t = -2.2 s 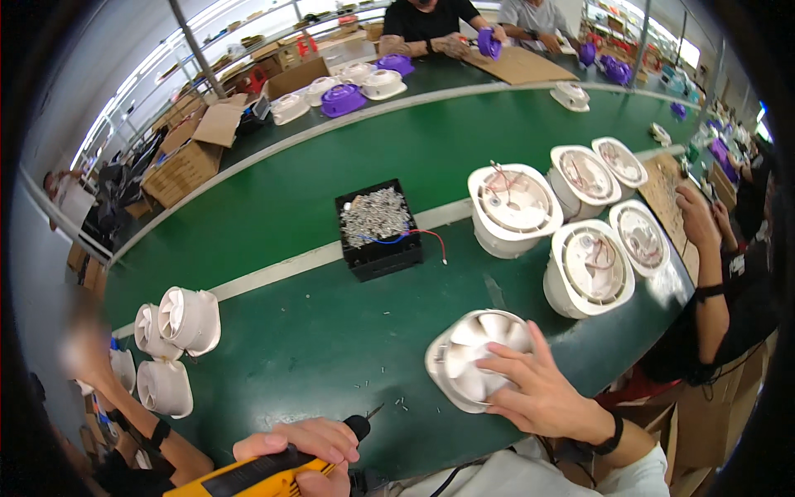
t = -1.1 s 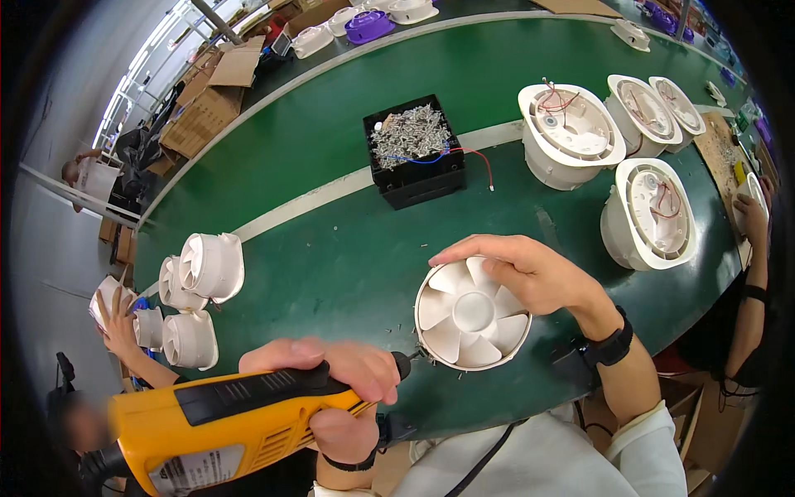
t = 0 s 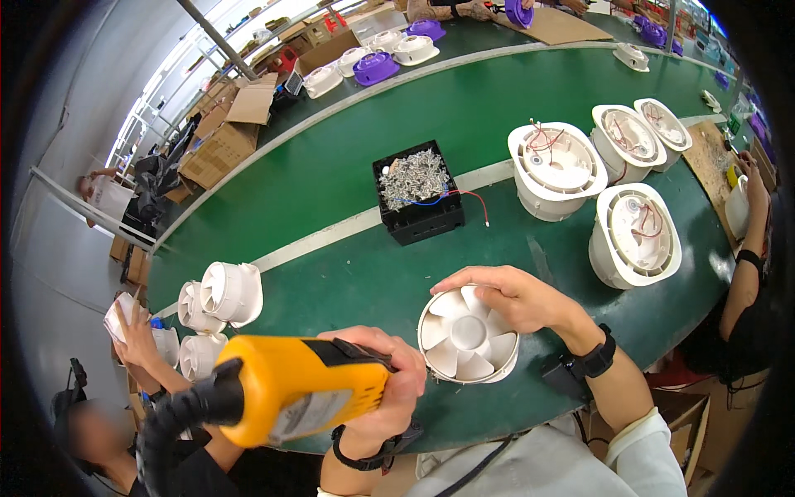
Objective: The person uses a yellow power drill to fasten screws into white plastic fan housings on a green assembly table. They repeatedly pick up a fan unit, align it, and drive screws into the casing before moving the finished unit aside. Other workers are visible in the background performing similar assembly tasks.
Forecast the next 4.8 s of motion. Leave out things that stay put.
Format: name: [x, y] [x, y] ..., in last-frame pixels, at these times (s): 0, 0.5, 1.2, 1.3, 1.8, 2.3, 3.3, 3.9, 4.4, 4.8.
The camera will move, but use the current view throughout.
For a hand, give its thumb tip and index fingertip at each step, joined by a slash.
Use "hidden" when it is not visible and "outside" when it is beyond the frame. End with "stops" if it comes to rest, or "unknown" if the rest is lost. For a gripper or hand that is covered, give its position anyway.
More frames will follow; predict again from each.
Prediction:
yellow power drill: [308, 388] [320, 338] [274, 382] [295, 375] [271, 413] [309, 438] [395, 448] [323, 439] [329, 448] [328, 459]
white plastic fan housing: [468, 333] [470, 333] [472, 329] [469, 324] [470, 320] [468, 321] [464, 324] [465, 313] stops
left hand: [409, 380]/[376, 332] [414, 345]/[381, 318] [358, 381]/[336, 327] [368, 350]/[331, 319] [321, 403]/[316, 343] [365, 457]/[359, 387] [507, 437]/[458, 371] [402, 443]/[383, 360] [404, 445]/[386, 381] [392, 462]/[350, 388]
right hand: [482, 293]/[444, 290] [485, 294]/[446, 289] [494, 286]/[457, 278] [496, 282]/[460, 273] [506, 280]/[472, 265] [480, 278]/[455, 271] [480, 280]/[460, 273] [494, 272]/[474, 257] [493, 272]/[472, 257] [495, 273]/[478, 253]

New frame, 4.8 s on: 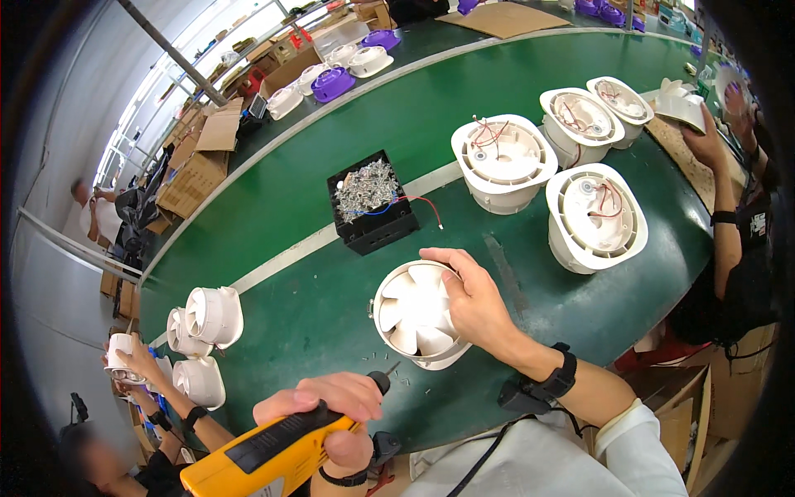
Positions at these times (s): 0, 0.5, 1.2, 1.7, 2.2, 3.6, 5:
yellow power drill: [276, 450] [256, 449] [275, 415] [282, 409] [261, 398] [326, 439] [242, 410]
white plastic fan housing: [421, 314] [425, 329] [434, 326] [432, 328] [434, 318] [415, 340] [428, 307]
left hand: [330, 454]/[294, 388] [299, 462]/[281, 394] [337, 430]/[320, 367] [364, 407]/[342, 349] [325, 387]/[298, 340] [407, 447]/[373, 383] [295, 404]/[279, 354]
right hand: [447, 273]/[428, 255] [409, 284]/[390, 284] [448, 280]/[432, 271] [448, 280]/[432, 270] [453, 279]/[440, 267] [434, 292]/[418, 285] [449, 261]/[454, 261]

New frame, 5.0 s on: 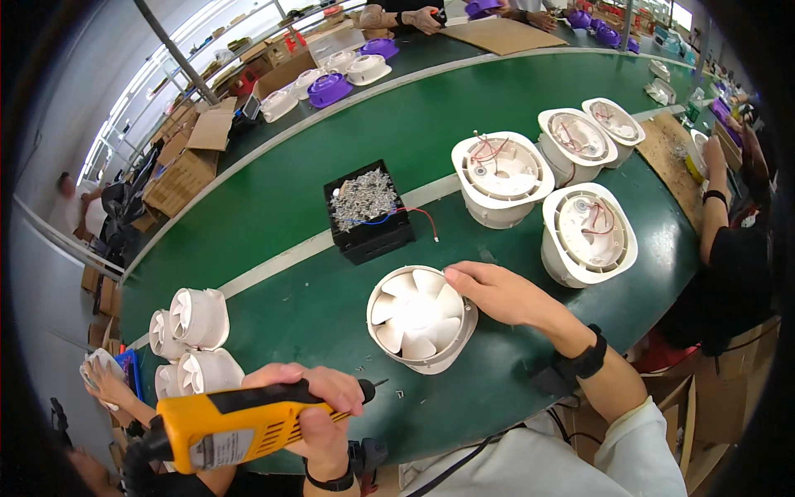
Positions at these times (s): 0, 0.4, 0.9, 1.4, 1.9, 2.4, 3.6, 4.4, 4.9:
yellow power drill: [248, 424] [282, 316] [354, 292] [351, 295] [269, 339] [235, 417] [287, 471] [302, 464] [329, 437]
white plastic fan housing: [421, 318] [420, 318] [420, 317] [421, 320] [431, 273] [436, 314] [442, 289] stops
left hand: [308, 417]/[285, 365] [330, 339]/[304, 314] [377, 315]/[364, 302] [379, 315]/[365, 302] [314, 344]/[287, 321] [267, 392]/[237, 361] outside/[209, 486] outside/[211, 475] outside/[239, 436]
right hand: [450, 274]/[451, 274] [454, 293]/[464, 299] [442, 301]/[459, 309] [437, 283]/[444, 308] [453, 315]/[446, 237] [462, 371]/[442, 336] [474, 422]/[465, 415] [439, 398]/[427, 384] [462, 352]/[462, 314]

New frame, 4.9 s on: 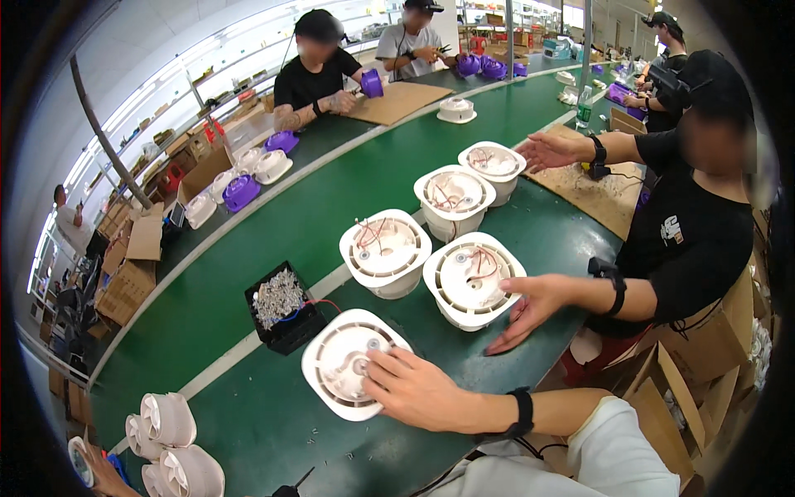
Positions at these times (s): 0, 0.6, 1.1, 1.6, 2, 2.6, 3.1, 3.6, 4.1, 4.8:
yellow power drill: [286, 492] [259, 491] [223, 486] outside outside outside outside outside outside [210, 466]
white plastic fan housing: [356, 364] [435, 331] [516, 239] stops
white plastic fan housing: [168, 420] [168, 420] [168, 420] [168, 420] [168, 420] [165, 417] [205, 389] [234, 373] [382, 367] [331, 394]
white plastic fan housing: [193, 473] [193, 473] [193, 473] [193, 473] [193, 473] [192, 476] [206, 461] [216, 444] stops
left hand: outside outside [236, 484]/[210, 455] [234, 480]/[209, 460] [241, 488]/[215, 472] [226, 482]/[203, 481] [230, 492]/[205, 482] outside outside/[206, 466] [240, 496]/[228, 416]
right hand: [387, 409]/[374, 378] [455, 373]/[442, 358] [529, 273]/[523, 244] [373, 385]/[367, 337] [323, 442]/[294, 426] [195, 450]/[169, 452] [222, 439]/[206, 432] [239, 393]/[231, 376] [393, 407]/[388, 391] [317, 380]/[303, 357]

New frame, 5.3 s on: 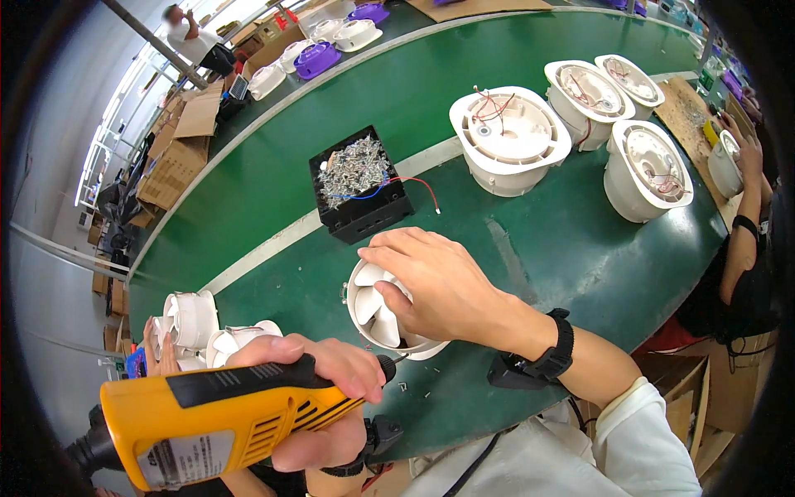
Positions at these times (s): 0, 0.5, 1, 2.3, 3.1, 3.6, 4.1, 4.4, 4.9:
yellow power drill: [230, 419] [239, 410] [241, 403] [161, 333] [201, 390] [269, 457] [303, 432] [321, 441] [284, 419]
white plastic fan housing: [395, 308] [396, 305] [397, 301] [416, 296] [430, 308] [426, 308] [442, 305] stops
left hand: [269, 478]/[274, 330] [282, 473]/[291, 332] [289, 449]/[302, 339] [231, 402]/[220, 297] [217, 437]/[261, 327] outside/[339, 372] [331, 489]/[351, 350] outside/[303, 350] [280, 471]/[279, 324]
right hand: [387, 285]/[375, 254] [389, 293]/[376, 258] [390, 298]/[387, 269] [436, 265]/[421, 232] [398, 260]/[387, 261] [394, 258]/[388, 265] [391, 252]/[386, 238] [541, 245]/[501, 241] [616, 291]/[588, 285]

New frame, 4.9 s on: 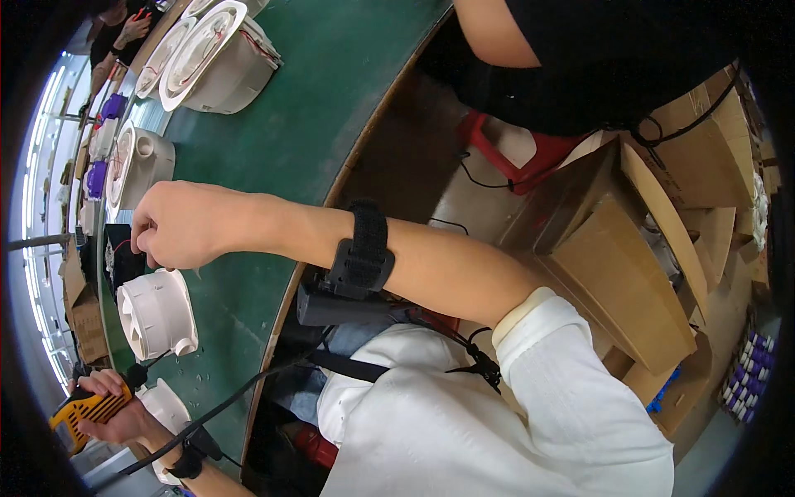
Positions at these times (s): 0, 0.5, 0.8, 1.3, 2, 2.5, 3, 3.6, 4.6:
yellow power drill: [89, 411] [95, 407] [105, 410] [99, 419] [80, 426] [82, 416] [82, 415] [81, 408] [93, 388]
left hand: [85, 427]/[76, 376] [88, 429]/[79, 378] [93, 434]/[83, 385] [92, 440]/[81, 389] [88, 440]/[83, 386] [89, 429]/[85, 377] [86, 429]/[89, 376] [83, 414]/[86, 367] [92, 385]/[95, 363]
right hand: [152, 241]/[150, 251] [97, 248]/[100, 261] [98, 241]/[106, 257] [98, 269]/[107, 277] [129, 299]/[130, 305] [131, 297]/[134, 305] [132, 297]/[134, 303] [127, 281]/[124, 286] [130, 283]/[129, 282]

